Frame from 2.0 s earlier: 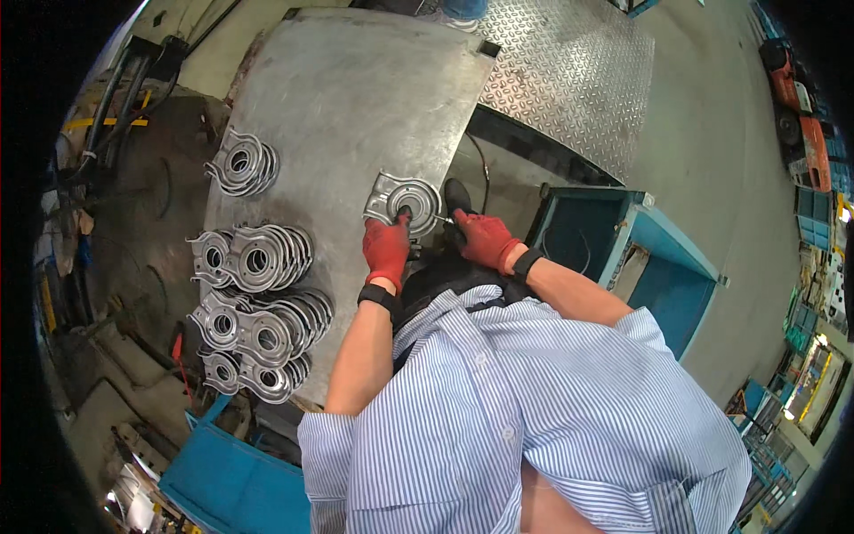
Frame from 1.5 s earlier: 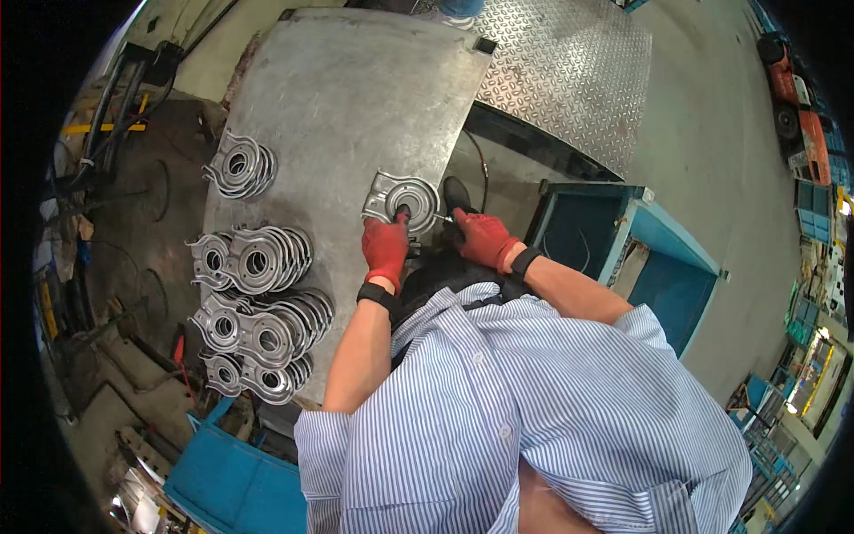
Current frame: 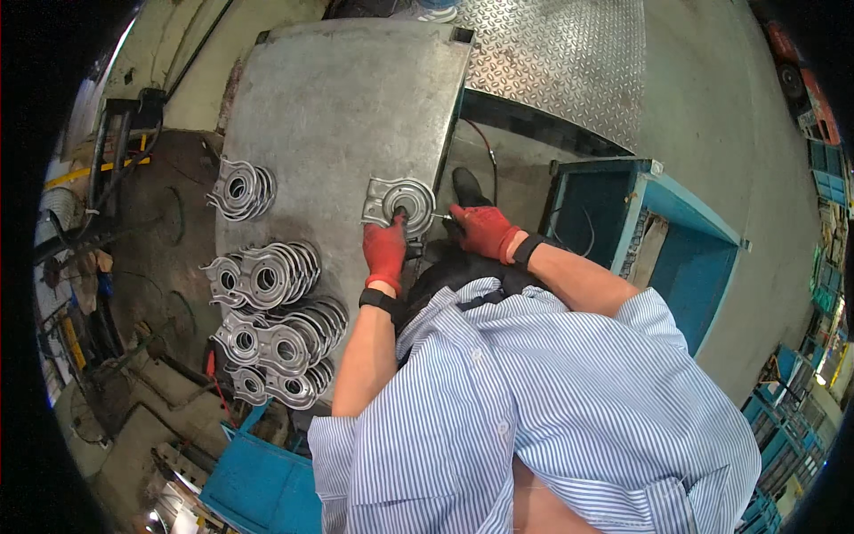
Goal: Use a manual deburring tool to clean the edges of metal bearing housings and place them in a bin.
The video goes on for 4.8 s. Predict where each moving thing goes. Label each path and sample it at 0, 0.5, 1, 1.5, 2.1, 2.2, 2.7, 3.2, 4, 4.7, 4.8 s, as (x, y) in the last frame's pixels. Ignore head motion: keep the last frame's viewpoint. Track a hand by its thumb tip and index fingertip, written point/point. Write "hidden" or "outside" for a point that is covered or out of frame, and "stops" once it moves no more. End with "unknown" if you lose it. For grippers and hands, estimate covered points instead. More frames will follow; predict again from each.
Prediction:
handheld deburring tool: (451, 223) (450, 224) (450, 222) (450, 224) (507, 187) (504, 183) (482, 192) (471, 190) (556, 147) stops
metal bearing housing: (402, 206) (402, 207) (402, 207) (401, 206) (330, 303) (297, 355) (289, 390) stops
left hand: (400, 215)/(384, 216) (400, 215)/(383, 217) (399, 213)/(384, 223) (401, 213)/(385, 211) (337, 314)/(318, 311) (313, 366)/(306, 362) (292, 397)/(279, 400) (236, 388)/(212, 401) unknown
right hand: (460, 236)/(456, 215) (462, 236)/(456, 213) (463, 238)/(454, 215) (460, 239)/(454, 215) (500, 201)/(500, 177) (497, 201)/(499, 174) (482, 204)/(478, 183) (472, 206)/(474, 186) (548, 154)/(556, 144) (551, 160)/(558, 152) (545, 157)/(552, 149)

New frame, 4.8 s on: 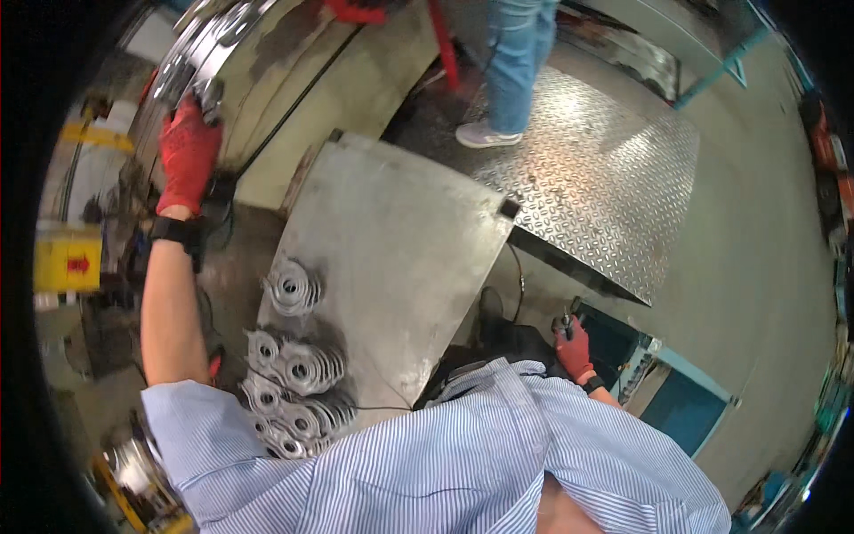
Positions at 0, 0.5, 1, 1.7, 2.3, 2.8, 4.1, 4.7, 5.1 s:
handheld deburring tool: (566, 326) (558, 326) (540, 337) (518, 371) (455, 384) (453, 381) (451, 382) (449, 382) (447, 375)
metal bearing housing: (203, 96) (375, 278) (404, 297) (394, 306) (412, 362) (416, 356) (416, 353) stops
metal bearing housing: hidden (379, 290) (403, 307) stops
left hand: (211, 119)/(193, 93) (365, 287)/(364, 279) (395, 314)/(379, 319) (387, 322)/(386, 320) (406, 369)/(389, 374) (414, 364)/(392, 366) (415, 362)/(392, 364) stops
right hand: (555, 329)/(564, 320) (546, 333)/(553, 319) (533, 343)/(540, 330) (504, 376)/(514, 360) (459, 396)/(462, 379) (455, 394)/(459, 380) (455, 398)/(458, 382) (450, 394)/(457, 380) (451, 388)/(453, 370)

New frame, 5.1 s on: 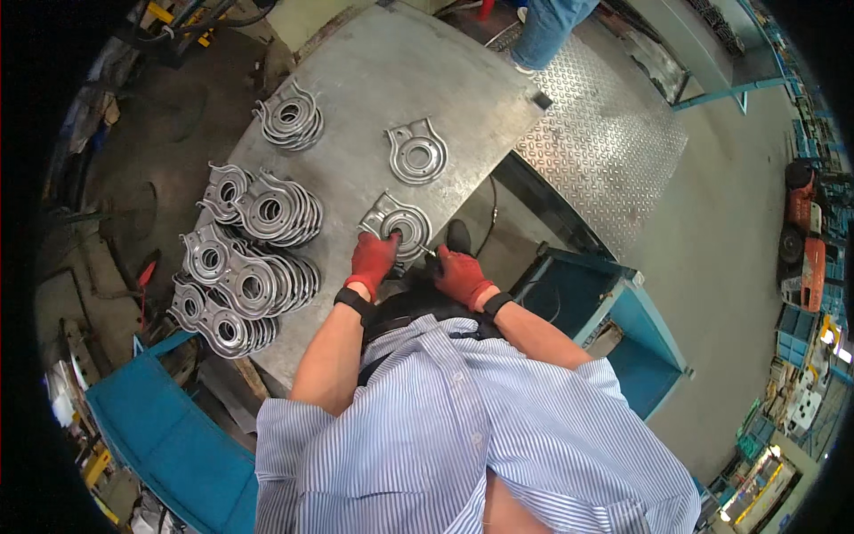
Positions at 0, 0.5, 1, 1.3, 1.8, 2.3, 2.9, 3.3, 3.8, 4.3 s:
handheld deburring tool: (434, 259) (474, 231) (485, 218) (472, 229) (463, 223) (463, 224) (464, 226) (495, 214) (502, 220) (534, 222)
metal bearing housing: (399, 228) (331, 170) (330, 166) (330, 166) (330, 166) (330, 166) (330, 166) (330, 166) hidden hidden
metal bearing housing: (418, 155) (418, 155) (411, 162) (428, 190) (429, 189) (428, 187) (427, 190) (416, 196) (327, 166) (326, 167)
left hand: (397, 234)/(368, 241) (345, 193)/(312, 199) (400, 176)/(378, 179) (413, 203)/(393, 217) (424, 199)/(396, 202) (425, 198)/(396, 200) (423, 198)/(396, 202) (402, 203)/(389, 205) (303, 178)/(288, 190) outside
right hand: (436, 275)/(442, 254) (470, 246)/(478, 224) (484, 235)/(491, 216) (475, 247)/(479, 225) (467, 237)/(471, 221) (465, 237)/(471, 223) (465, 237)/(472, 222) (488, 223)/(496, 208) (498, 229)/(504, 216) (529, 230)/(537, 220)

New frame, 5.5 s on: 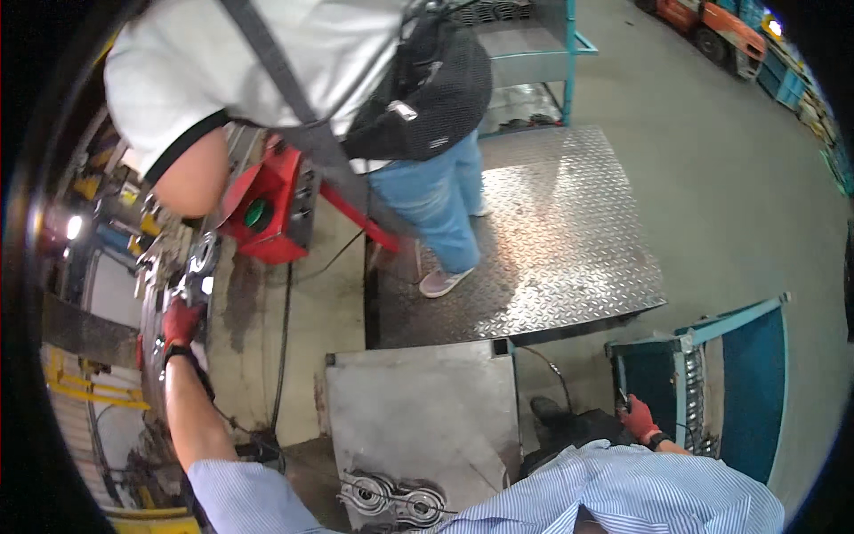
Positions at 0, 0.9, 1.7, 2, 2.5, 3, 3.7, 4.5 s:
handheld deburring tool: (624, 402) (605, 395) (590, 405) (567, 426) (547, 475) (536, 484) stops
metal bearing housing: (198, 267) (293, 422) (481, 451) (480, 450) (490, 489) stops
metal bearing housing: hidden (302, 440) (483, 467) stops
left hand: (199, 305)/(180, 301) (260, 439)/(274, 433) (479, 477)/(466, 476) (471, 460)/(461, 460) (487, 498)/(493, 500) (497, 491)/(497, 499) stops
right hand: (619, 412)/(625, 402) (602, 405)/(605, 392) (586, 416)/(587, 398) (566, 437)/(564, 419) (552, 486)/(544, 465) (541, 491)/(539, 477) stops

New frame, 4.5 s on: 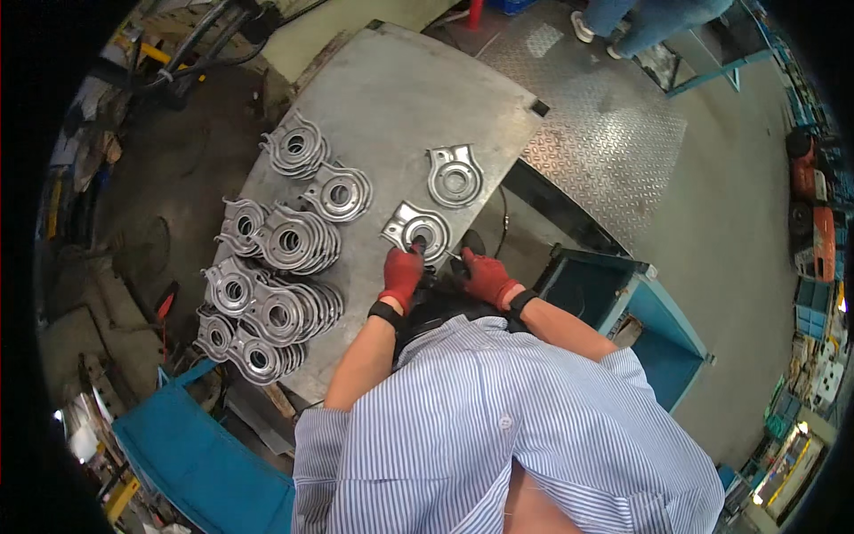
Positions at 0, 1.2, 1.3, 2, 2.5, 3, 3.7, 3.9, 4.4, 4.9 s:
handheld deburring tool: (459, 264) (508, 241) (521, 236) (493, 238) (489, 234) (488, 233) (489, 237) (494, 234) (518, 231) (522, 228)
metal bearing housing: (419, 234) (341, 188) (336, 192) (336, 192) (336, 192) (336, 192) (336, 192) (336, 192) hidden hidden
metal bearing housing: (455, 179) (455, 179) (455, 179) (454, 203) (454, 204) (453, 201) (455, 204) (449, 210) (319, 174) (328, 181)
left hand: (418, 243)/(407, 256) (371, 206)/(362, 211) (426, 196)/(401, 192) (447, 208)/(413, 214) (450, 212)/(416, 212) (452, 211)/(417, 213) (456, 212)/(420, 212) (450, 215)/(414, 211) (318, 183)/(288, 189) (294, 102)/(257, 104)
right hand: (460, 279)/(464, 256) (506, 250)/(514, 228) (515, 248)/(523, 228) (495, 249)/(500, 234) (490, 246)/(496, 232) (491, 246)/(495, 231) (492, 250)/(494, 233) (495, 248)/(497, 225) (512, 240)/(520, 221) (517, 234)/(524, 217)

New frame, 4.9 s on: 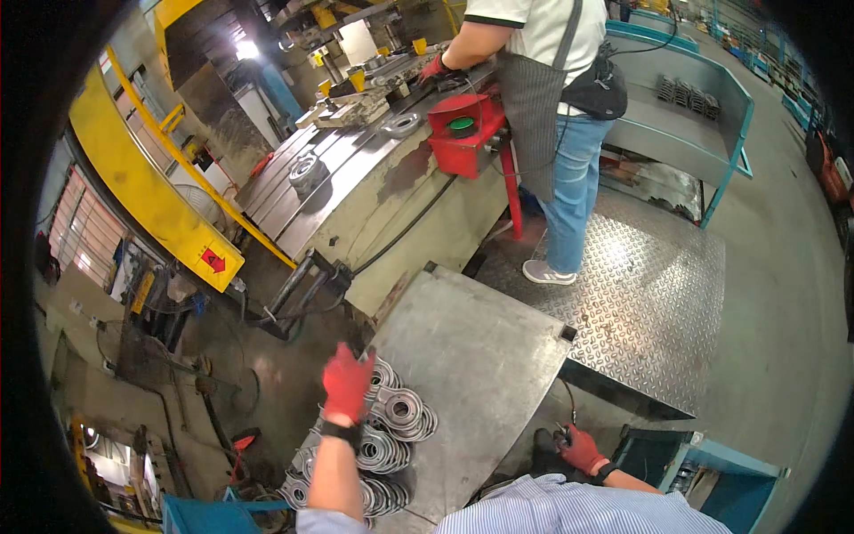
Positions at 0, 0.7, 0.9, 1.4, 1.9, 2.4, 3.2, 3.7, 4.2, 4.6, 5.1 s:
handheld deburring tool: (563, 437) (635, 454) (633, 455) (621, 463) (615, 453) (610, 450) (617, 452) (632, 439) (618, 426) (593, 422) (579, 435)
stack of metal bearing housings: (307, 175) (312, 168) (302, 170) hidden hidden hidden (334, 221) (480, 368) (497, 383) stops
left hand: (371, 356)/(344, 352) (314, 173)/(296, 173) (317, 173)/(307, 160) (431, 201)/(425, 183) (511, 227)/(508, 211) (540, 234)/(536, 219) (343, 238)/(352, 232) (464, 368)/(468, 352) (495, 404)/(484, 416) (480, 395)/(470, 399) (479, 395)/(476, 392)
right hand: (558, 443)/(565, 427) (624, 457)/(633, 451) (623, 457)/(634, 452) (613, 465)/(622, 467) (606, 455)/(616, 456) (603, 456)/(611, 455) (609, 455)/(618, 448) (622, 446)/(628, 438) (605, 433)/(611, 426) (585, 429)/(591, 414) (568, 444)/(576, 429)

